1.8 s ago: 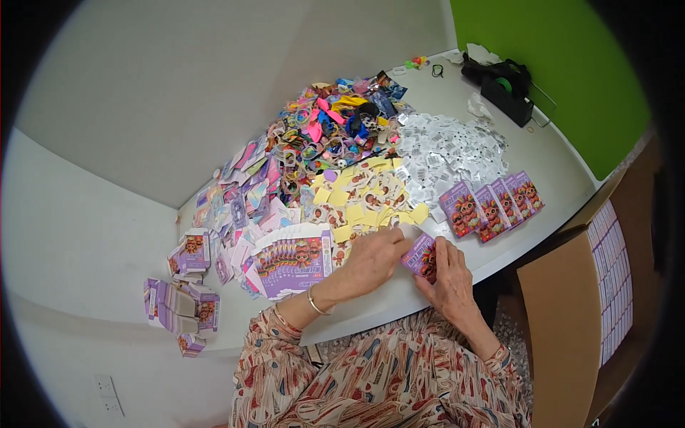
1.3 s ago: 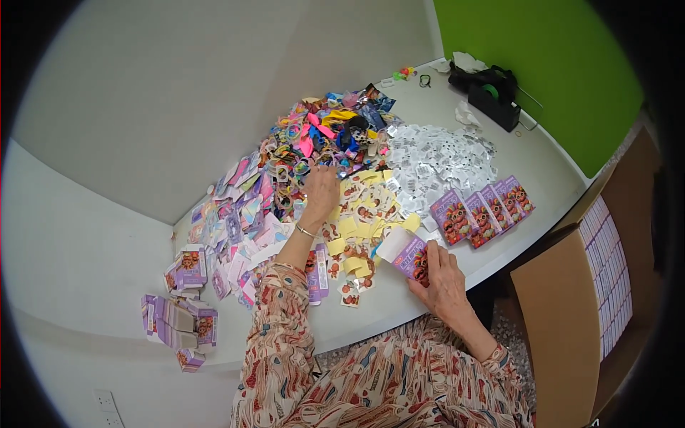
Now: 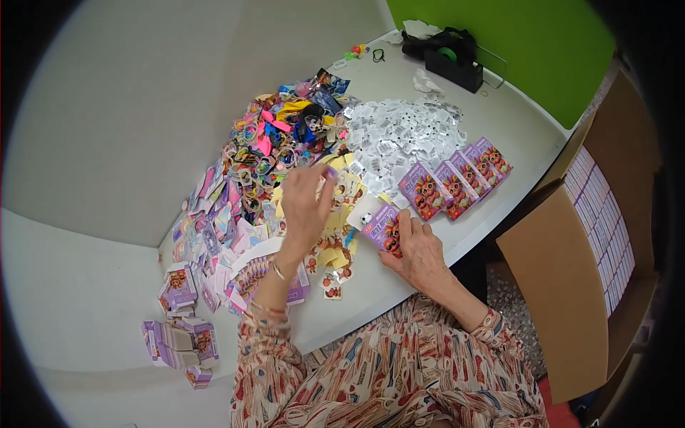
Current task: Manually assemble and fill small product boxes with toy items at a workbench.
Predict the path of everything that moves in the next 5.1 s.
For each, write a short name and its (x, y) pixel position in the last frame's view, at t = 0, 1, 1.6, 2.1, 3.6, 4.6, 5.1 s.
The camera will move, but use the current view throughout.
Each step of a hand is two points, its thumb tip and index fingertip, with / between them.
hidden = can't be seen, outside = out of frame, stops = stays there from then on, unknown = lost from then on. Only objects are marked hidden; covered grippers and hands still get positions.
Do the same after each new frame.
purple toy box: (383, 228) (388, 231) (393, 235) (399, 261) (401, 264) (398, 266) (397, 270)
left hand: (331, 180)/(325, 169) (368, 219)/(372, 215) (378, 236)/(372, 213) (379, 261)/(381, 244) (386, 269)/(391, 254) (378, 281)/(387, 262) (382, 286)/(392, 270)
right hand: (386, 257)/(405, 213) (388, 259)/(407, 217) (384, 258)/(411, 210) (406, 257)/(402, 235) (415, 268)/(411, 254) (422, 273)/(409, 250) (421, 280)/(411, 257)

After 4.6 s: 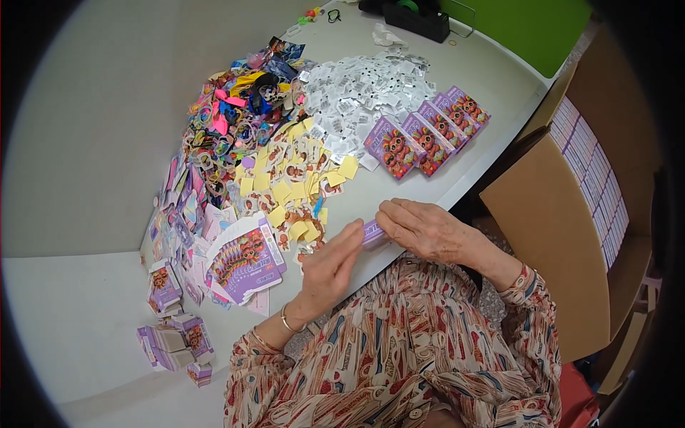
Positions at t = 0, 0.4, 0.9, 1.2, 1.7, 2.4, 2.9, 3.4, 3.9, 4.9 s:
purple toy box: (372, 232) (373, 238) (386, 164) (386, 162) (405, 161) (434, 160) (434, 158) (436, 156) (443, 145) (441, 137)
purple toy box: hidden hidden hidden hidden hidden hidden hidden hidden (252, 268) (247, 255)
purple toy box: (392, 148) (392, 148) (392, 148) (392, 148) (392, 148) (392, 148) (392, 148) (392, 148) (447, 130) (455, 118)
purple toy box: (426, 144) (426, 144) (426, 144) (426, 144) (433, 138) (449, 124) (448, 121) (455, 123) (460, 117) (466, 104)
purple toy box: (444, 127) (444, 127) (444, 127) (444, 127) (447, 122) (455, 109) (453, 105) (459, 106) (471, 92) (471, 92)
left hand: (353, 251)/(360, 229) (359, 256)/(366, 237) (364, 174)/(355, 150) (395, 186)/(378, 140) (417, 185)/(392, 134) (446, 179)/(418, 130) (447, 178)/(418, 129) (449, 178)/(419, 128) (455, 168)/(427, 120) (280, 264)/(254, 224)
right hand: (401, 238)/(383, 214) (401, 246)/(386, 221) (411, 208)/(421, 182) (460, 162)/(479, 136) (458, 153)/(475, 132) (473, 125)/(479, 109) (470, 118)/(473, 109) (482, 127)/(486, 115) (474, 139)/(487, 122) (445, 154)/(462, 126)

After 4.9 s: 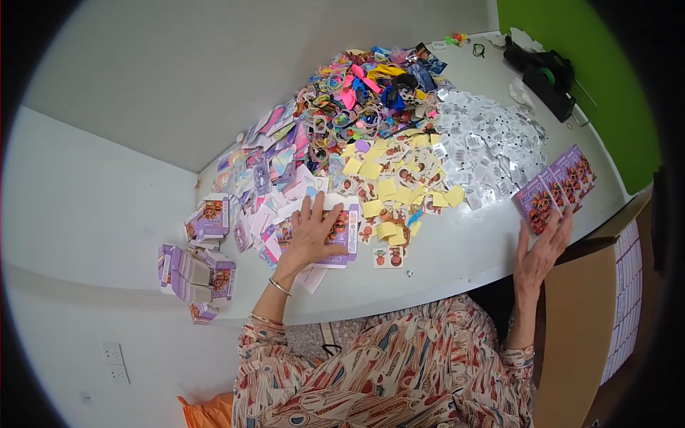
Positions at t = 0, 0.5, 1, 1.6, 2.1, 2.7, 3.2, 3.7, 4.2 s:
purple toy box: (330, 230) (399, 224) (495, 225) (486, 248) (494, 245) (490, 282) (495, 273) (494, 261) (483, 288)
left hand: (345, 251)/(339, 204) (394, 196)/(385, 195) (453, 224)/(455, 193) (451, 244)/(457, 225) (443, 238)/(447, 222) (450, 235)/(456, 211) (441, 231)/(447, 199) (451, 241)/(462, 224) (448, 260)/(458, 248)
right hand: (532, 222)/(557, 206) (411, 258)/(442, 213) (455, 241)/(505, 203) (450, 264)/(478, 219) (451, 256)/(477, 210) (449, 248)/(458, 230) (456, 246)/(464, 218) (477, 244)/(484, 224) (469, 266)/(472, 252)

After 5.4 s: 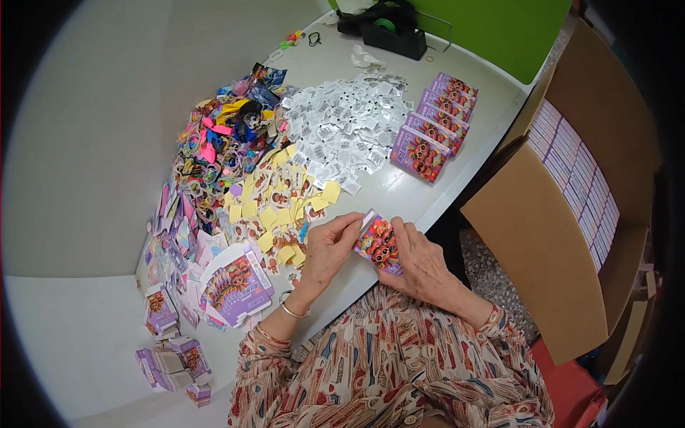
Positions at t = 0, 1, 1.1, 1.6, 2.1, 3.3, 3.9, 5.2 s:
purple toy box: (381, 244) (385, 247) (380, 238) (397, 214) (406, 208) (410, 207) (406, 206) (381, 208)
left hand: (358, 226)/(362, 218) (372, 233)/(375, 218) (364, 224)/(367, 209) (371, 225)/(373, 217) (324, 195)/(318, 191) (334, 183)/(327, 183) (338, 177)/(335, 175) (280, 159)/(273, 148)
right hand: (384, 270)/(397, 217) (379, 271)/(397, 213) (382, 270)/(408, 195) (390, 247)/(413, 191) (419, 234)/(426, 188) (419, 235)/(430, 188) (416, 235)/(425, 189) (382, 235)/(396, 188)

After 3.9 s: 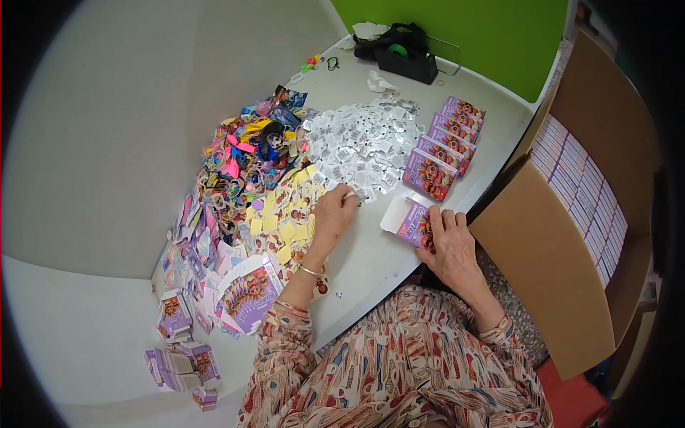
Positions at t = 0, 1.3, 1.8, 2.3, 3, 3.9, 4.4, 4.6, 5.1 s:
purple toy box: (416, 225) (392, 226) (385, 228) (381, 225) (359, 224) (364, 219) (370, 222) stops
small toy trinket on a cord: hidden hidden (245, 174) (276, 174) (317, 195) hidden hidden hidden hidden
left hand: (353, 197)/(351, 194) (299, 178)/(293, 168) (254, 179)/(245, 175) (269, 175)/(270, 170) (310, 192)/(311, 182) (346, 219)/(347, 210) (356, 229)/(354, 214) (350, 226)/(338, 199) (346, 202)/(347, 193)
right hand: (425, 252)/(435, 208) (393, 252)/(407, 208) (388, 253)/(401, 210) (383, 253)/(398, 210) (365, 249)/(376, 212) (366, 244)/(378, 205) (368, 246)/(383, 188) stops

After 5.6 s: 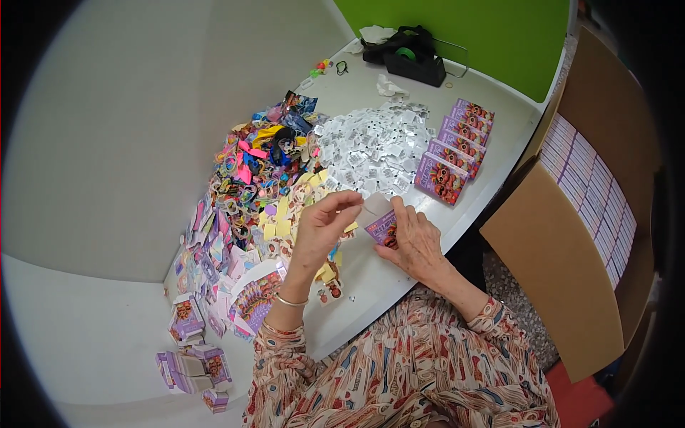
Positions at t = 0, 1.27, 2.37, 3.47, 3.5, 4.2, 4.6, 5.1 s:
purple toy box: (384, 227) (392, 228) (392, 236) (426, 207) stops
purple toy box: hidden hidden (274, 296) (270, 294) (273, 285) (361, 237) (374, 250) (375, 259)
left hand: (352, 207)/(355, 195) (380, 232)/(380, 217) (379, 247)/(378, 219) (280, 282)/(267, 271) (279, 275)/(268, 266) (354, 245)/(343, 221) (363, 253)/(356, 227) (367, 274)/(367, 232)
right hand: (383, 250)/(397, 196) (388, 251)/(397, 198) (385, 256)/(392, 204) (394, 235)/(398, 196) (384, 247)/(389, 208) (367, 262)/(391, 208) (372, 269)/(385, 231) (378, 283)/(377, 248)

